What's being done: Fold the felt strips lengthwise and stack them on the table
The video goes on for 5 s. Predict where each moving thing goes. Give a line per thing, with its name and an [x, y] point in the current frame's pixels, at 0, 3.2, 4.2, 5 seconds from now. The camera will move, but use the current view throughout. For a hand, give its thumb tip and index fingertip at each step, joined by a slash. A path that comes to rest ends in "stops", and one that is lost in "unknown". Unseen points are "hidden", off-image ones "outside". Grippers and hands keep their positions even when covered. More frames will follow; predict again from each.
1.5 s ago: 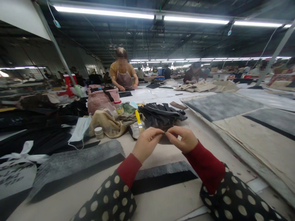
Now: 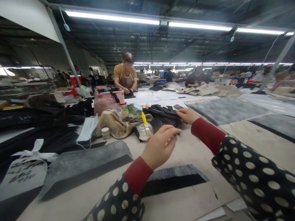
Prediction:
right hand: [177, 114]/[176, 115] [108, 169]/[114, 176] [192, 172]/[186, 166] [189, 173]/[183, 163]

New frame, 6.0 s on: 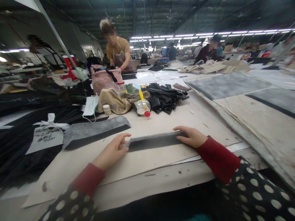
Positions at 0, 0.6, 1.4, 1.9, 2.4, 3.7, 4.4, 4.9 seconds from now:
narrow black felt strip: [155, 143] [155, 143] [158, 142] [145, 143] [153, 140] stops
grey and black felt strip: [155, 138] [154, 137] [158, 137] [145, 139] [154, 135] [152, 136] stops
left hand: [127, 148]/[131, 136] [127, 148]/[133, 144] [133, 147]/[134, 148] [175, 139]/[177, 141] [182, 139]/[184, 141] [186, 144]/[192, 142] [186, 144]/[192, 141] [183, 140]/[190, 136]
right hand: [179, 137]/[174, 131] [179, 138]/[172, 131] [182, 136]/[174, 127] [181, 136]/[174, 127] [186, 125]/[183, 119] [194, 134]/[190, 135] [193, 139]/[190, 139] [192, 139]/[189, 140]

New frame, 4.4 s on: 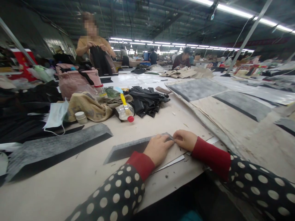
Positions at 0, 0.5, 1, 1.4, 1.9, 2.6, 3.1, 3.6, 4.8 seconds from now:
left hand: [170, 146]/[175, 143] [168, 143]/[173, 138] [168, 144]/[173, 139] [169, 145]/[174, 141] [169, 145]/[174, 141] [163, 138]/[169, 135] [164, 138]/[168, 137] [163, 138]/[161, 134] [158, 136]/[162, 137]
right hand: [176, 141]/[174, 140] [175, 141]/[173, 142] [177, 142]/[173, 143] [182, 146]/[174, 145] [174, 138]/[167, 136] [174, 141]/[167, 139] [174, 140]/[167, 139] [171, 138]/[165, 135] [167, 135]/[164, 137]

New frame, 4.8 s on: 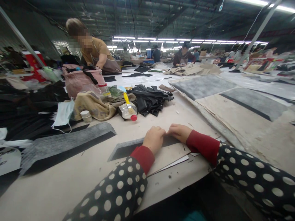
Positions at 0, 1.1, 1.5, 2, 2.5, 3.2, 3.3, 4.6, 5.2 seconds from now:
narrow black felt strip: [138, 146] [164, 142] [164, 142] [158, 144] [153, 145] [146, 148] [144, 148] [134, 151] [142, 150]
grey and black felt strip: [137, 142] [164, 137] [164, 140] [158, 140] [153, 143] [146, 146] [143, 144] [134, 148] [142, 146]
left hand: [162, 135]/[165, 136] [160, 135]/[164, 135] [160, 136]/[164, 138] [152, 138]/[157, 137] [150, 139]/[154, 138] [143, 141]/[147, 141] [139, 142]/[144, 140] [123, 147]/[130, 146] [129, 150]/[130, 149]
right hand: [171, 134]/[168, 136] [174, 136]/[170, 136] [172, 140]/[166, 139] [167, 139]/[161, 137] [159, 142]/[161, 142] [153, 143]/[153, 144] [151, 144]/[153, 143] [141, 147]/[136, 147] [155, 145]/[149, 144]

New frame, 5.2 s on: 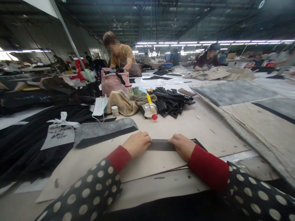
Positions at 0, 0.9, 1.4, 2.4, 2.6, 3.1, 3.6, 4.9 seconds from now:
narrow black felt strip: [162, 146] [175, 174] [174, 170] [176, 172] [177, 173] [175, 173] [176, 172] [164, 152]
grey and black felt strip: [162, 142] [178, 174] [177, 169] [180, 172] [180, 173] [179, 173] [179, 172] [165, 151]
left hand: [151, 143]/[152, 144] [157, 139]/[159, 129] [151, 136]/[156, 136] [149, 134]/[154, 132] [157, 140]/[161, 132] [158, 141]/[161, 138] [158, 140]/[162, 141] [161, 141]/[162, 139]
right hand: [175, 144]/[168, 142] [162, 139]/[157, 132] [163, 139]/[158, 136] [163, 139]/[158, 140] [162, 140]/[158, 139] [165, 137]/[162, 136] [168, 138]/[163, 139] [161, 142]/[163, 143]

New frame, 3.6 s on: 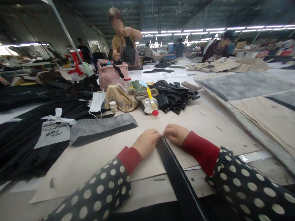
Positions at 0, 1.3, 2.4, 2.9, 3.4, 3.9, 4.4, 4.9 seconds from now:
narrow black felt strip: [176, 173] [163, 151] [165, 153] [165, 153] [162, 155] [167, 157] [171, 129] [175, 79]
grey and black felt strip: [180, 173] [165, 150] [167, 152] [167, 152] [164, 154] [169, 157] [171, 129] [175, 79]
left hand: [158, 138]/[162, 139] [161, 139]/[162, 137] [160, 138]/[163, 137] [160, 136]/[163, 136] [160, 139]/[161, 140] [157, 133]/[156, 136] [146, 122]/[146, 126] [149, 124]/[148, 124]
right hand: [169, 136]/[163, 137] [161, 140]/[163, 141] [159, 141]/[165, 145] [160, 139]/[166, 143] [159, 142]/[165, 146] [158, 144]/[162, 145] [198, 127]/[192, 128] [192, 74]/[194, 72]

